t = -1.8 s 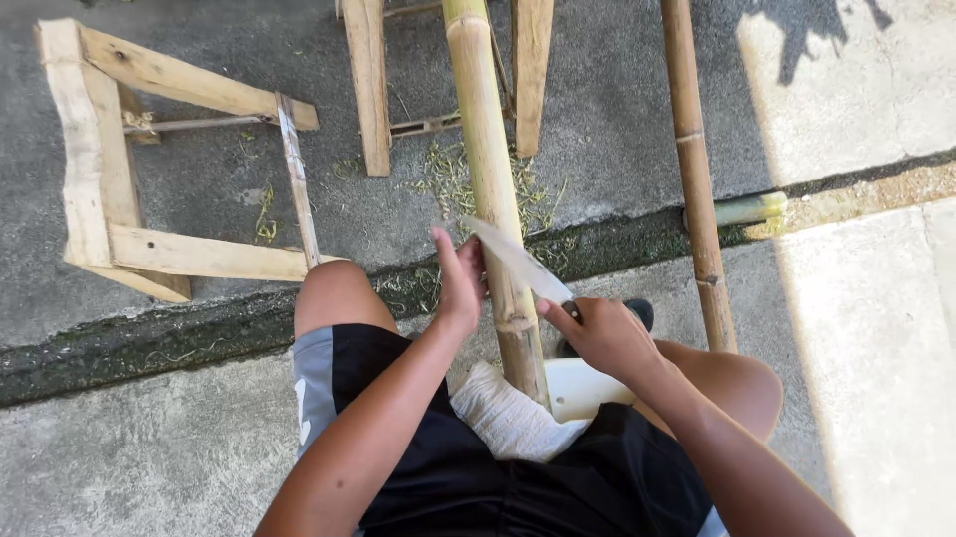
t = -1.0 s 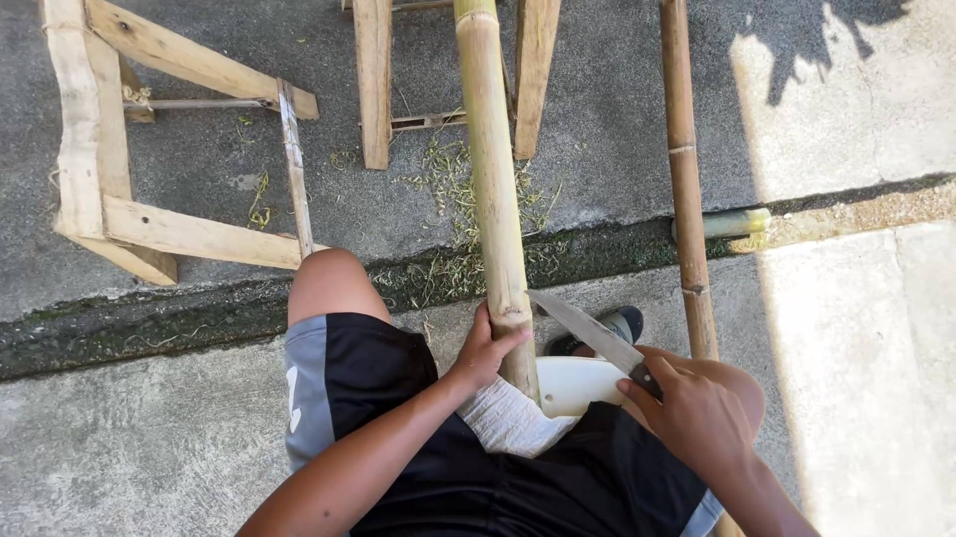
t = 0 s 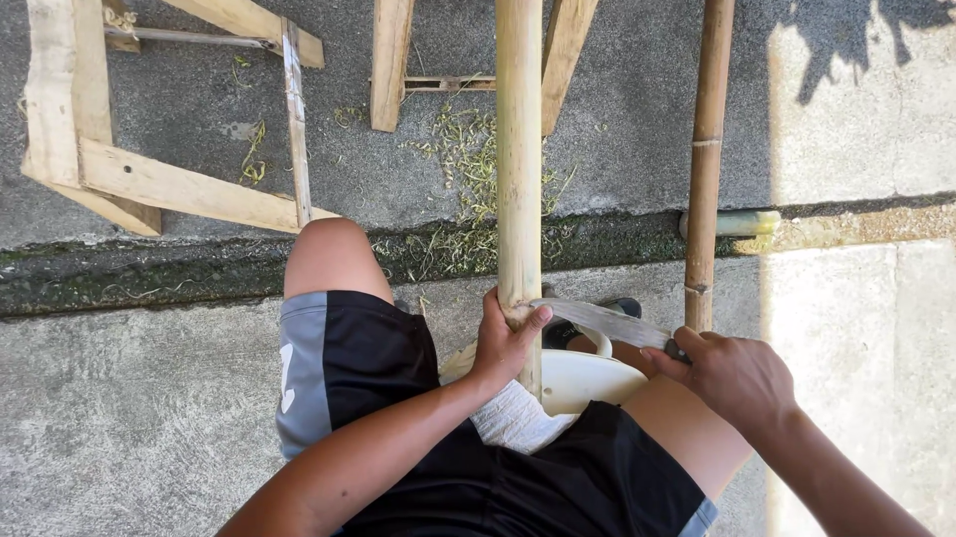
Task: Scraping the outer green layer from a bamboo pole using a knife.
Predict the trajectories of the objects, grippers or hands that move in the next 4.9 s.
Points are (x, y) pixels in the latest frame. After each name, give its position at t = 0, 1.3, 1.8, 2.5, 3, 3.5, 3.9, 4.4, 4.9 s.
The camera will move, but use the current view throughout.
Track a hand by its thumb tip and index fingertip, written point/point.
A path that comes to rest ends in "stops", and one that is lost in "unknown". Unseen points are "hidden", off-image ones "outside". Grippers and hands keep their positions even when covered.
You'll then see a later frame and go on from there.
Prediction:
knife with dark handle: (627, 330) (629, 306) (628, 313) (631, 283) (633, 315) (522, 395) (456, 384) (446, 356) (445, 345)
pale scraped bamboo pole: (518, 157) (519, 159) (523, 157) (529, 146) (530, 140) (554, 152) stops
left hand: (547, 313)/(518, 288) (543, 305)/(518, 290) (541, 308)/(520, 288) (548, 299)/(526, 304) (542, 309)/(525, 299) (503, 316)/(502, 321) (509, 303)/(496, 308) (509, 304)/(490, 307) (518, 297)/(501, 310)
right hand: (648, 361)/(689, 360) (659, 328)/(696, 315) (659, 339)/(706, 329) (668, 304)/(694, 266) (660, 346)/(699, 339) (520, 456)/(516, 462) (444, 392)/(423, 405) (432, 367)/(405, 376) (432, 349)/(397, 359)

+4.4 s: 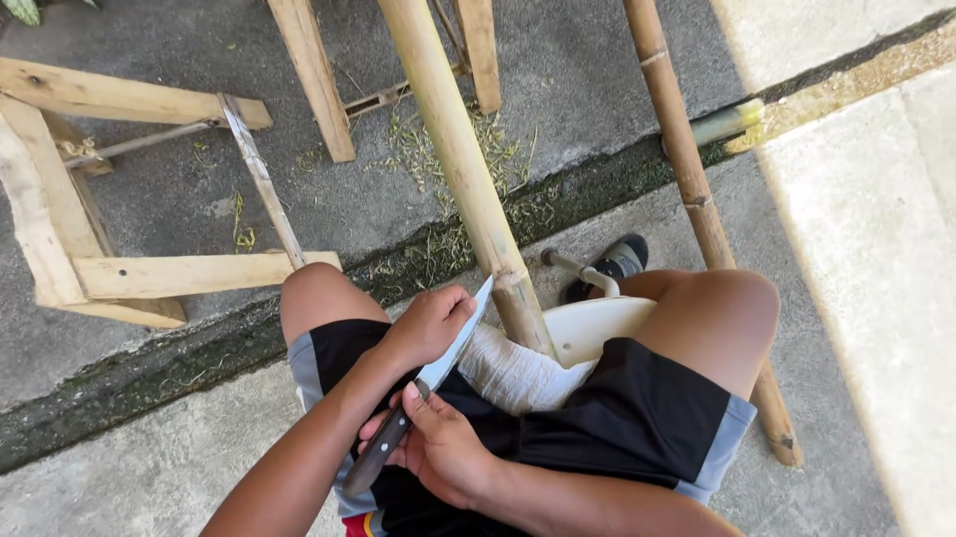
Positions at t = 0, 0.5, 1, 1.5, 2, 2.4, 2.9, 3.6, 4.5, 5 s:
knife with dark handle: (427, 377) (421, 368) (418, 363) (420, 364) (423, 359) (426, 335) (448, 296) (451, 305) (444, 311) (445, 314)
left hand: (473, 306)/(460, 316) (478, 297)/(469, 315) (476, 297)/(461, 308) (478, 297)/(459, 310) (481, 297)/(465, 306) (480, 295)/(468, 300) (489, 266)/(472, 270) (482, 287)/(470, 287) (474, 290)/(462, 293) (476, 295)/(463, 296)
right hand: (413, 393)/(391, 410) (407, 376)/(376, 397) (397, 372)/(369, 385) (396, 374)/(375, 380) (394, 370)/(369, 376) (373, 351)/(358, 357) (377, 315)/(371, 323) (364, 342)/(370, 344) (360, 352)/(356, 351) (369, 351)/(365, 355)

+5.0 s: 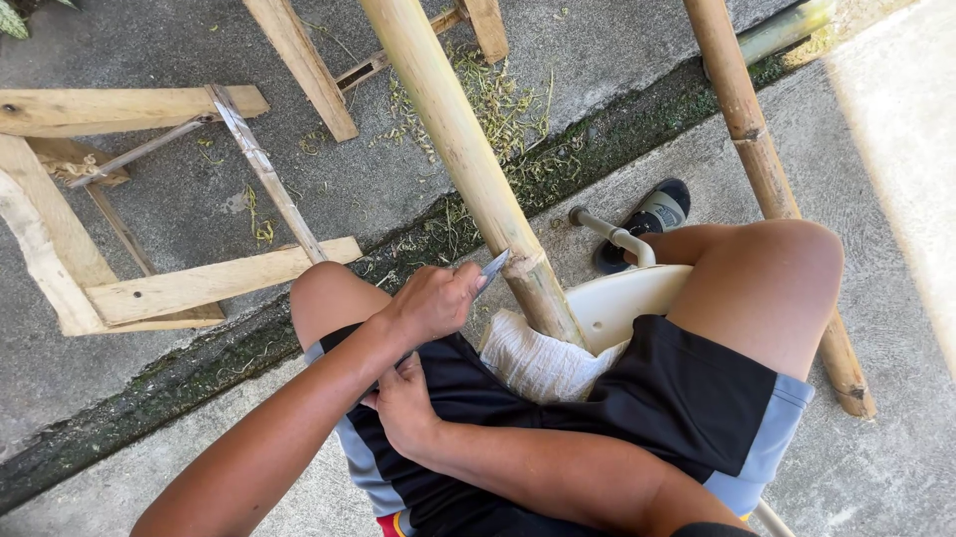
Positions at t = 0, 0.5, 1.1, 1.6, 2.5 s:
knife with dark handle: (451, 303) (456, 301) (468, 318) (466, 318) (473, 314)
left hand: (482, 280)/(468, 282) (478, 284)/(467, 285) (483, 307)/(482, 304) (489, 299)/(477, 299) (506, 288)/(492, 281)
right hand: (374, 348)/(373, 350) (376, 359)/(374, 348) (391, 373)/(388, 368) (384, 369)/(374, 370) (373, 372)/(353, 385)

